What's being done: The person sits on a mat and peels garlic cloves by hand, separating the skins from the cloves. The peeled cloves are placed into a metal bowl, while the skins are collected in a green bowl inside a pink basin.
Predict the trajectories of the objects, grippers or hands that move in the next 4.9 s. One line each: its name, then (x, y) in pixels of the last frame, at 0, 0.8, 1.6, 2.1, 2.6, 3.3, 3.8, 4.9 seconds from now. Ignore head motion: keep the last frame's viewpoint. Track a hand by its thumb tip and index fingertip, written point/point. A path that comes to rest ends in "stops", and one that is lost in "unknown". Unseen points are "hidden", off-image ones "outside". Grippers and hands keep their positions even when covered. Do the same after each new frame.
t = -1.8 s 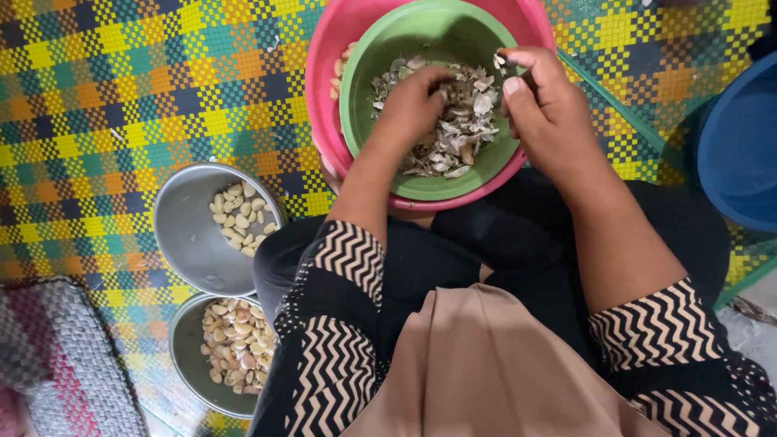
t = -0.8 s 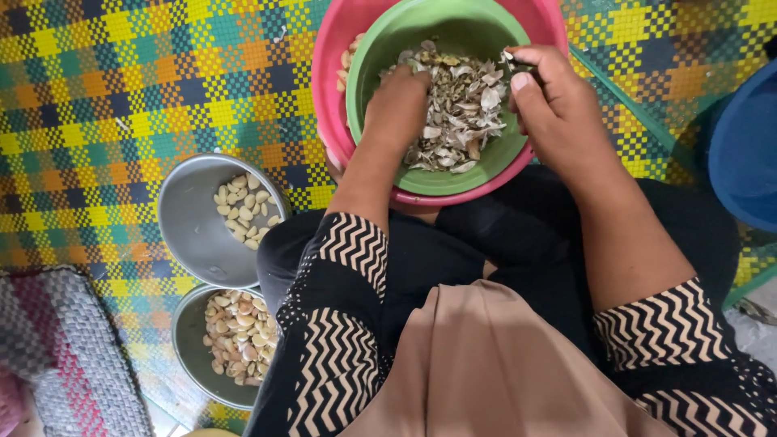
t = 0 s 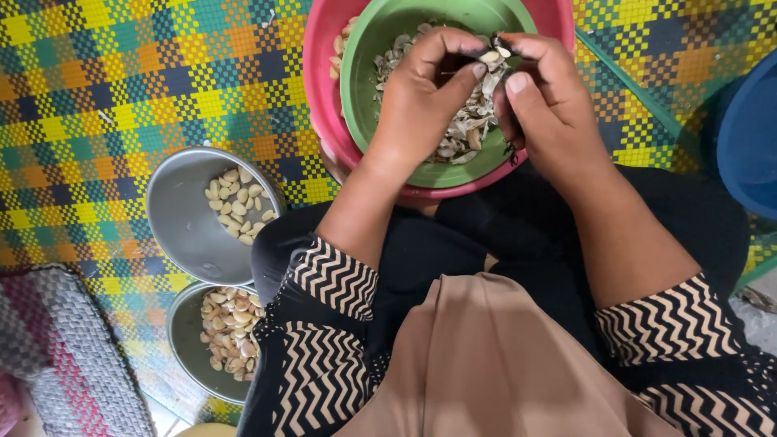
small black-handled knife: (511, 75) (515, 82) (514, 79) (520, 73) (533, 71) (533, 67) (536, 69) (514, 89)
left hand: (479, 66)/(479, 48) (477, 72)/(489, 60) (491, 68)/(490, 48) (424, 93)/(433, 55) (407, 65)/(430, 22) (398, 95)/(419, 80) (423, 83)/(434, 50) (462, 75)/(469, 54)
right hand: (514, 76)/(503, 46) (521, 80)/(515, 62) (518, 71)/(513, 59) (525, 64)/(515, 43) (539, 61)/(524, 42) (541, 55)/(526, 38) (543, 59)/(530, 41) (486, 99)/(501, 71)

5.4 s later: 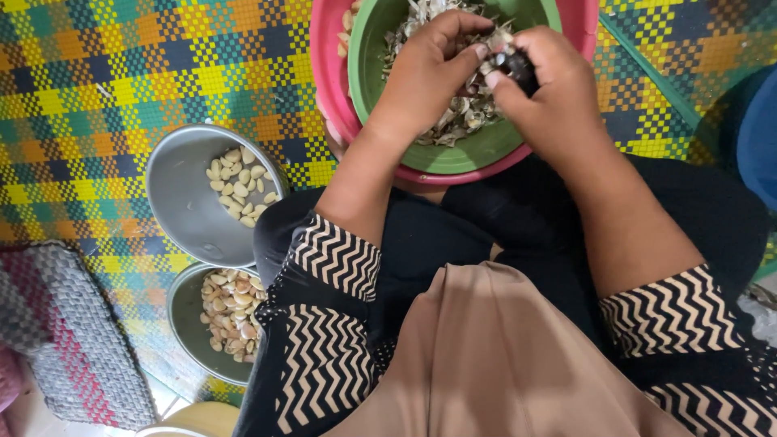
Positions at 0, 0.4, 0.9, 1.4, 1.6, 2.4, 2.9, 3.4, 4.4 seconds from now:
small black-handled knife: (521, 68) (547, 51) (558, 45) (559, 43) (567, 42) (572, 69) (568, 67) (552, 68) (520, 56)
pile of garlic skins and cloves: (452, 73) (457, 70) (457, 68) (450, 58) stops
garlic clove: (493, 69) (508, 55) (518, 50) (517, 50) (526, 49) (542, 37) (535, 45) (482, 26) (499, 51)
left hand: (485, 49)/(492, 29) (413, 74)/(424, 64) (394, 85)/(409, 66) (457, 124)/(468, 119) (479, 122)/(481, 117) (485, 69)/(500, 33) (499, 61)/(504, 39) (478, 41)/(484, 6) (489, 60)/(492, 46)
right hand: (494, 75)/(509, 56) (519, 60)/(527, 41) (529, 55)/(538, 35) (529, 56)/(539, 35) (538, 56)/(548, 34) (556, 38)/(560, 28) (547, 45)/(557, 29) (558, 35)/(537, 27) (520, 73)/(517, 38)

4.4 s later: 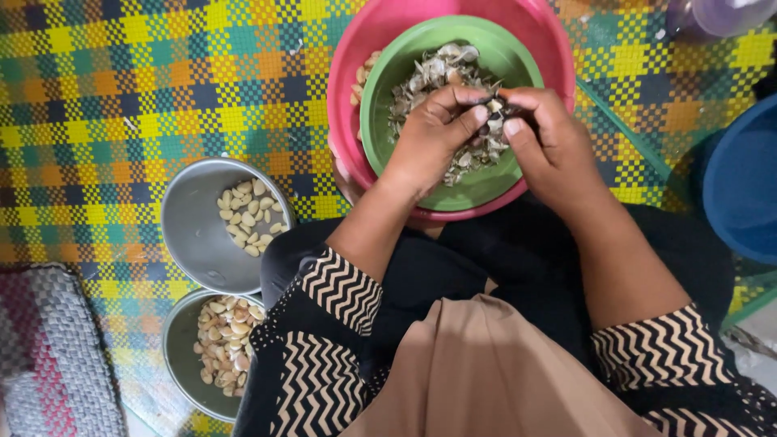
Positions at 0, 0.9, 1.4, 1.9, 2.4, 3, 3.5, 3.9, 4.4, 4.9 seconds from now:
small black-handled knife: (511, 110) (526, 100) (529, 103) (508, 112) (511, 108) (518, 104) (510, 106) (513, 104) (505, 111) (512, 114)
left hand: (485, 113)/(488, 102) (484, 118)/(487, 98) (478, 117)/(479, 91) (485, 116)/(486, 94) (487, 111)/(487, 93) (490, 113)/(493, 94) (488, 112)/(489, 93) (483, 105)/(489, 88) (475, 98)/(487, 90) (491, 119)/(499, 93)
right hand: (512, 124)/(509, 96) (527, 109)/(524, 87) (522, 116)/(526, 95) (509, 131)/(504, 95) (512, 123)/(508, 88) (522, 112)/(514, 97) (511, 128)/(508, 91) (516, 121)/(508, 91) (506, 129)/(501, 94) (513, 127)/(506, 99)

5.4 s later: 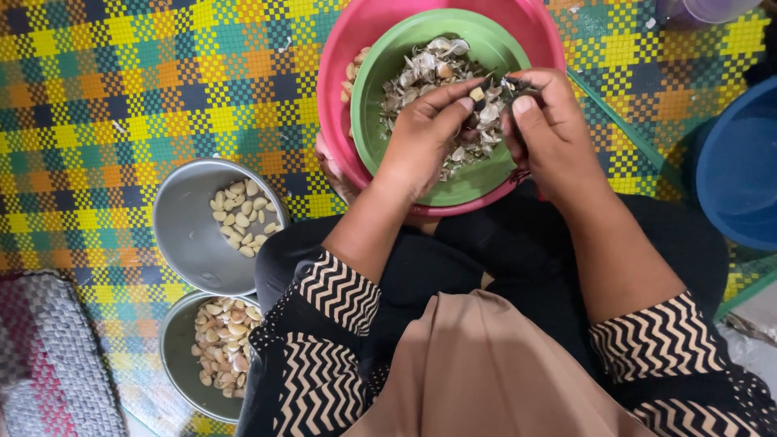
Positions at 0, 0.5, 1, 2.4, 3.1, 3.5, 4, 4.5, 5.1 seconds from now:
small black-handled knife: (517, 91) (508, 96) (535, 110) (502, 104) (503, 101) (504, 103) (502, 103) (503, 102) (520, 87)
garlic clove: (477, 93) (358, 45) hidden hidden hidden hidden hidden hidden hidden
garlic clove: hidden hidden (449, 85) (481, 90) (485, 91) (488, 98) (483, 87) stops
left hand: (470, 102)/(482, 82) (351, 62)/(358, 51) (458, 98)/(464, 54) (478, 99)/(480, 82) (476, 99)/(478, 83) (478, 107)/(486, 92) (481, 106)/(476, 71) (476, 102)/(479, 74) (476, 99)/(481, 76)
right hand: (518, 101)/(511, 87) (513, 106)/(503, 90) (508, 109)/(515, 112) (503, 116)/(493, 85) (505, 119)/(496, 87) (505, 115)/(497, 92) (502, 114)/(493, 86) (501, 119)/(496, 85) (521, 97)/(512, 73)

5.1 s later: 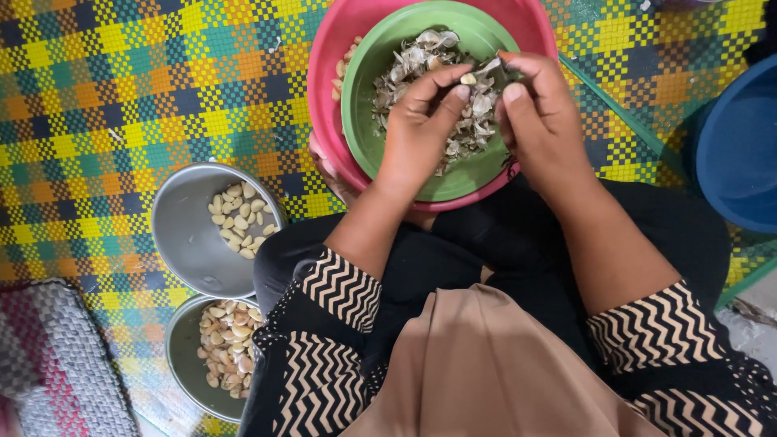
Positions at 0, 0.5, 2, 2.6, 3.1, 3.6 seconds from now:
small black-handled knife: (509, 78) (494, 92) (491, 95) (492, 93) (499, 84) (497, 84)
left hand: (465, 92)/(469, 67) (462, 89)/(467, 63) (464, 88)/(470, 64) (453, 82)/(452, 59) (466, 92)/(472, 64) (469, 92)/(466, 65)
right hand: (510, 87)/(500, 63) (489, 108)/(483, 74) (491, 106)/(483, 74) (484, 113)/(482, 72) (498, 102)/(492, 64) (497, 102)/(490, 73)

